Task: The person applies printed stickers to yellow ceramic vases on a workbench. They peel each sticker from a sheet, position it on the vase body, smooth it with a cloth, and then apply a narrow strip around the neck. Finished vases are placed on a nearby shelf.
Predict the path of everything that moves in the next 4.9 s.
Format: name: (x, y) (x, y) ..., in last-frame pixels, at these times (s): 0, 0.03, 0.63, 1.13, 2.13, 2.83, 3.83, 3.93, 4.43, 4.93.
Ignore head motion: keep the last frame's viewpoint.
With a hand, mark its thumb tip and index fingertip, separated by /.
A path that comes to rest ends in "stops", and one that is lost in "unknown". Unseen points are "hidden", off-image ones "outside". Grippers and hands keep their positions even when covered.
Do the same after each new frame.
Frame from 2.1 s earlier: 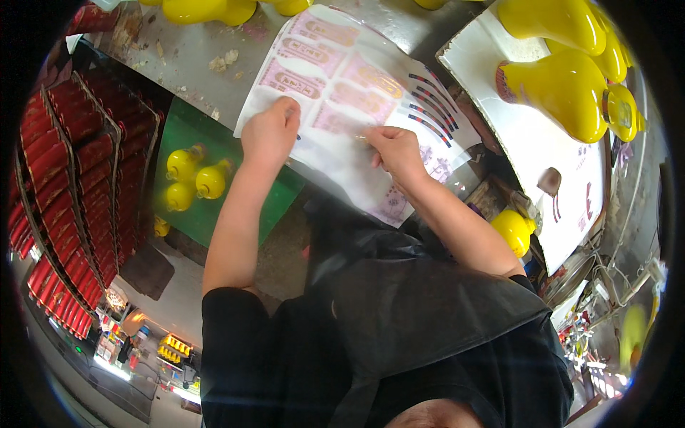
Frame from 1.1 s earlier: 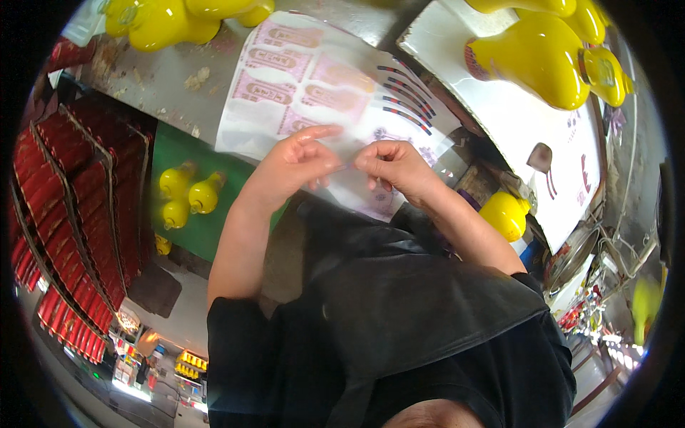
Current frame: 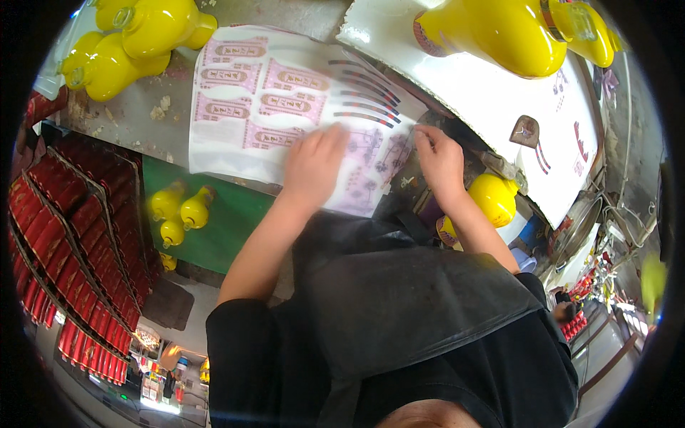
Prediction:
purple floral decal: (396, 156) (396, 156) (396, 156) (400, 153) (392, 155) (383, 163) (330, 158) (326, 163) (318, 162) (316, 169)
left hand: (338, 155)/(346, 135) (337, 160)/(346, 139) (368, 182)/(382, 165) (384, 179)/(390, 162) (386, 190)/(387, 178) (384, 179)/(380, 169) (328, 161)/(329, 160) (326, 162)/(327, 160) (301, 163)/(301, 161) (302, 165)/(302, 162)
right hand: (414, 134)/(413, 135) (416, 138)/(414, 136) (409, 150)/(418, 144) (411, 154)/(417, 149) (403, 172)/(397, 167) (399, 170)/(394, 159) (365, 156)/(360, 143) (347, 172)/(340, 154) (349, 164)/(350, 164) (349, 171)/(350, 166)

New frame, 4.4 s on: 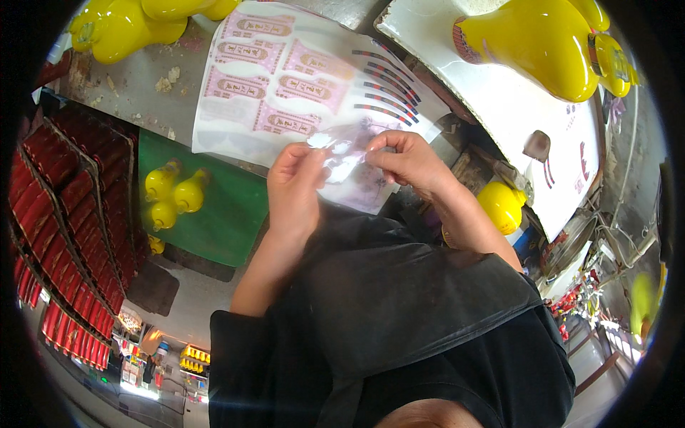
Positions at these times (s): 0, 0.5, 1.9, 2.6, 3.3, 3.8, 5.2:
purple floral decal: (345, 151) (340, 159) (321, 160) (323, 160) (321, 163) (327, 166) (330, 162)
left hand: (317, 151)/(317, 150) (317, 153)/(317, 150) (302, 149)/(299, 133) (301, 151)/(301, 134) (293, 152)/(291, 136) (299, 155)/(302, 138) (341, 195)/(346, 168)
right hand: (365, 157)/(365, 158) (364, 165)/(365, 160) (335, 181)/(334, 184) (338, 182)/(340, 174) (348, 179)/(350, 173) (354, 190)/(365, 183) (358, 165)/(341, 152)

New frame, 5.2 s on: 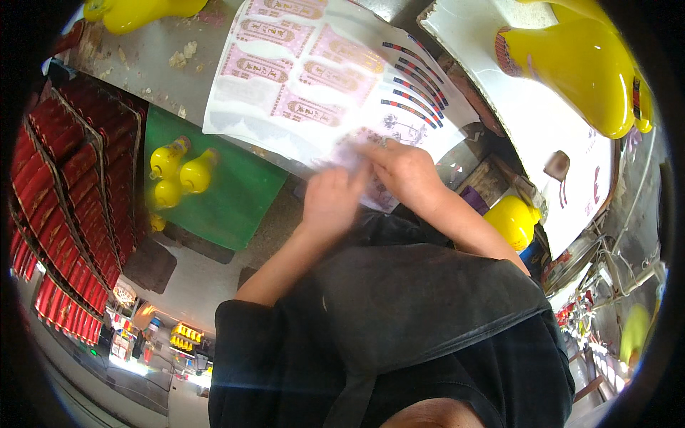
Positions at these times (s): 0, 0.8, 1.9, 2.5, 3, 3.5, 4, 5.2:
left hand: (355, 190)/(363, 163) (327, 183)/(332, 162) (324, 186)/(332, 169) (303, 20)/outside unknown
right hand: (377, 162)/(361, 146) (382, 183)/(352, 162) (395, 168)/(389, 136) (438, 167)/(431, 140) (472, 177)/(475, 155) (483, 174)/(483, 159) (472, 175)/(472, 160) (471, 169)/(475, 160)

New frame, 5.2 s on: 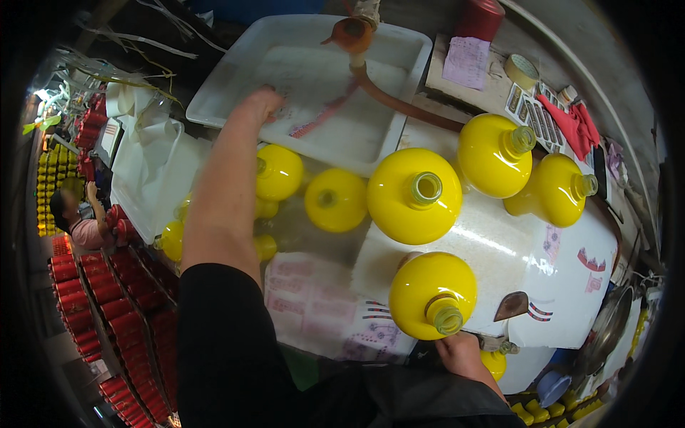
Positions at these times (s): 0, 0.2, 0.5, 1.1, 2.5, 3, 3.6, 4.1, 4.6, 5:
pink label decal with gold oval: (278, 105) (282, 107) (250, 99) (253, 319) (285, 319) stops
left hand: (283, 103)/(276, 94) (286, 110)/(284, 99) (256, 88)/(257, 72) (250, 329)/(245, 300) (293, 330)/(283, 319) (208, 209)/(193, 181) (250, 69)/(253, 67) (288, 59)/(295, 54) (302, 66)/(312, 59) (274, 46)/(275, 42)

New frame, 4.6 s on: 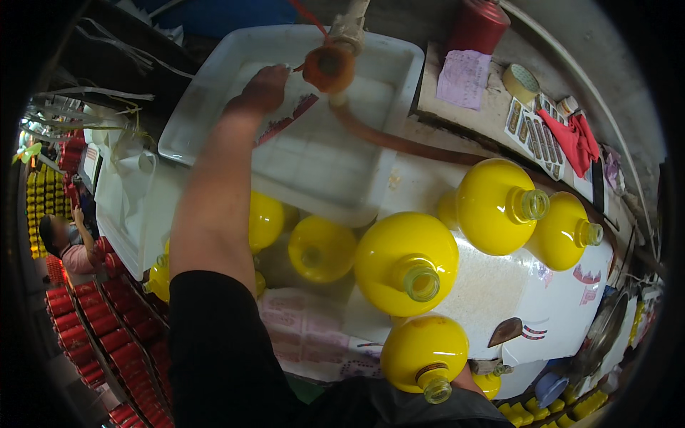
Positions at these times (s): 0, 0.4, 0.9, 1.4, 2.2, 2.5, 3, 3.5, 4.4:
long red and purple patterned decal strip: (288, 119) (288, 119) (288, 119) (288, 119) (288, 119) (288, 119) (286, 94) (231, 120) (280, 362)
left hand: (279, 83)/(290, 74) (246, 68)/(247, 61) (201, 190)/(205, 146) (262, 331)/(252, 282) (345, 366)/(373, 339) (238, 164)/(249, 140) (280, 104)/(263, 99) (238, 104)/(238, 108) (269, 387)/(284, 350)
right hand: (429, 360)/(427, 348) (431, 358)/(430, 346) (429, 357)/(430, 346) (414, 378)/(409, 361) (443, 400)/(446, 395) (464, 388)/(468, 386) (478, 371)/(483, 368) (481, 368)/(485, 365) (515, 384)/(520, 365)

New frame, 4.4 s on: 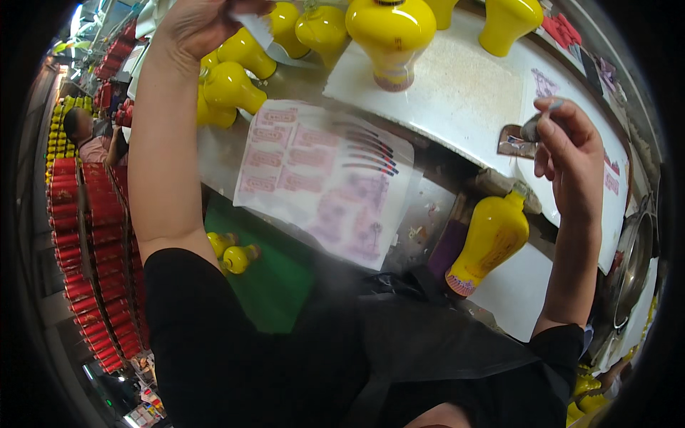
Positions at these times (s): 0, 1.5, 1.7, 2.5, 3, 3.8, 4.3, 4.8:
long red and purple patterned decal strip: (257, 30) (405, 281) (373, 261) (246, 206) (248, 211) (272, 198) (271, 202) (271, 205)
left hand: outside (417, 286)/(419, 276) (382, 265)/(382, 254) (258, 197)/(257, 195) (251, 208)/(260, 188) (277, 208)/(265, 184) (261, 204)/(247, 184) (233, 200)/(223, 188)
right hand: (540, 123)/(533, 105) (417, 300)/(426, 252) (393, 286)/(393, 262) (309, 214)/(314, 216) (339, 200)/(343, 204) (325, 234)/(329, 231) (326, 232)/(330, 229) (331, 231)/(335, 228)

